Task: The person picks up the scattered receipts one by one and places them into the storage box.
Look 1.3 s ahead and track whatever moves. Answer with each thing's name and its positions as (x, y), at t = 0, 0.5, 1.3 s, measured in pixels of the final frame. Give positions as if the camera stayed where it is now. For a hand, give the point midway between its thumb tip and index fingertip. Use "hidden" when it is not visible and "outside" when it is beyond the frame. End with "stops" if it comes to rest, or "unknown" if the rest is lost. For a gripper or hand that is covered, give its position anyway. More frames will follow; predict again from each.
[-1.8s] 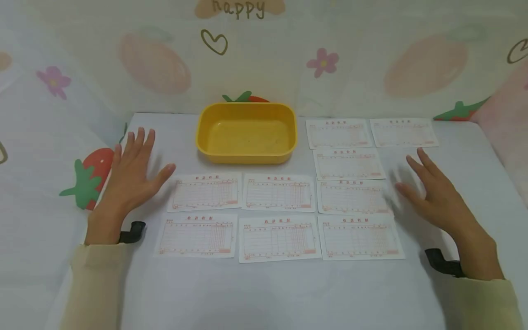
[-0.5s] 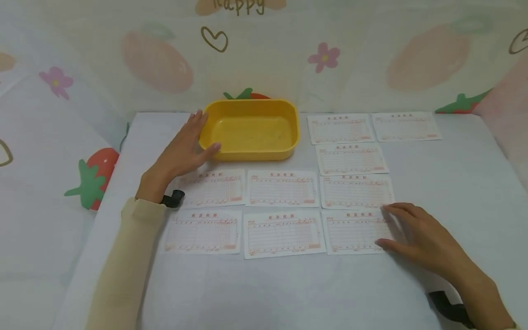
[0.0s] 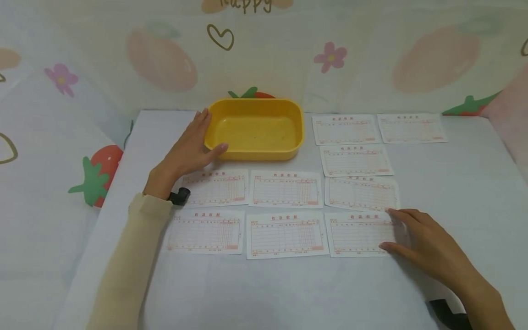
white receipt with red print: (367, 234) (369, 234) (362, 174)
right hand: (374, 225) (380, 226) (375, 181)

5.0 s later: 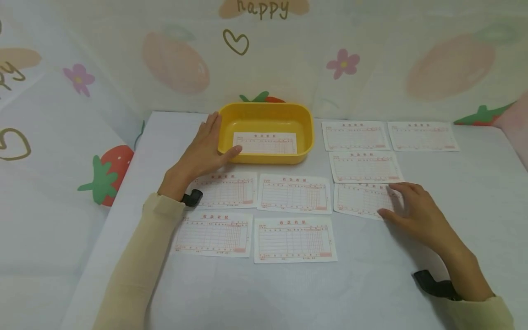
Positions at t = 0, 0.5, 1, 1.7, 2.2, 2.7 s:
white receipt with red print: (370, 202) (371, 201) (371, 201) (371, 205) (373, 199) (352, 167)
right hand: (372, 197) (375, 199) (382, 197) (386, 198) (395, 191) (375, 163)

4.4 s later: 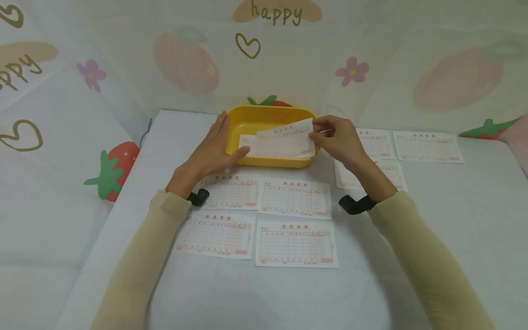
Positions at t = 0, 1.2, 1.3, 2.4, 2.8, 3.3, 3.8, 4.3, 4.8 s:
white receipt with red print: (283, 140) (272, 146) stops
white receipt with red print: (351, 177) (351, 177) (351, 177) (351, 177) (351, 177) (376, 174) (362, 184) (362, 185) (366, 183)
right hand: (306, 132) (366, 155) (367, 156) (371, 170) (373, 171) (374, 171) (373, 170) (363, 182) (366, 180)

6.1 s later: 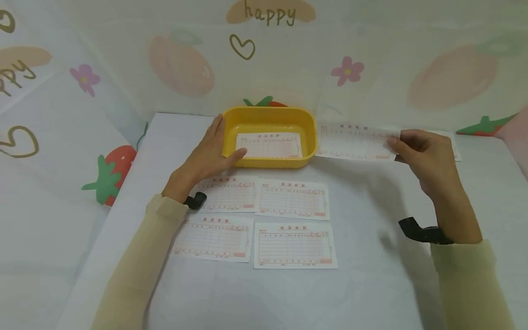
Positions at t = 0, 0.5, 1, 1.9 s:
white receipt with red print: (358, 142) (343, 121) (280, 137) (258, 142)
right hand: (378, 142) (365, 122) (300, 130) (271, 137)

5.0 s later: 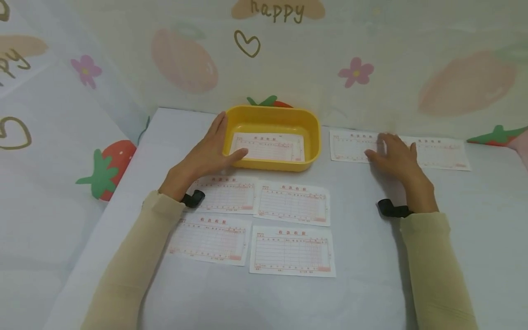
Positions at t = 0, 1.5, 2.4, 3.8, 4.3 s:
white receipt with red print: (360, 147) (366, 139) (363, 112) (268, 137) (265, 143)
right hand: (363, 144) (380, 138) (379, 117) (293, 128) (294, 126)

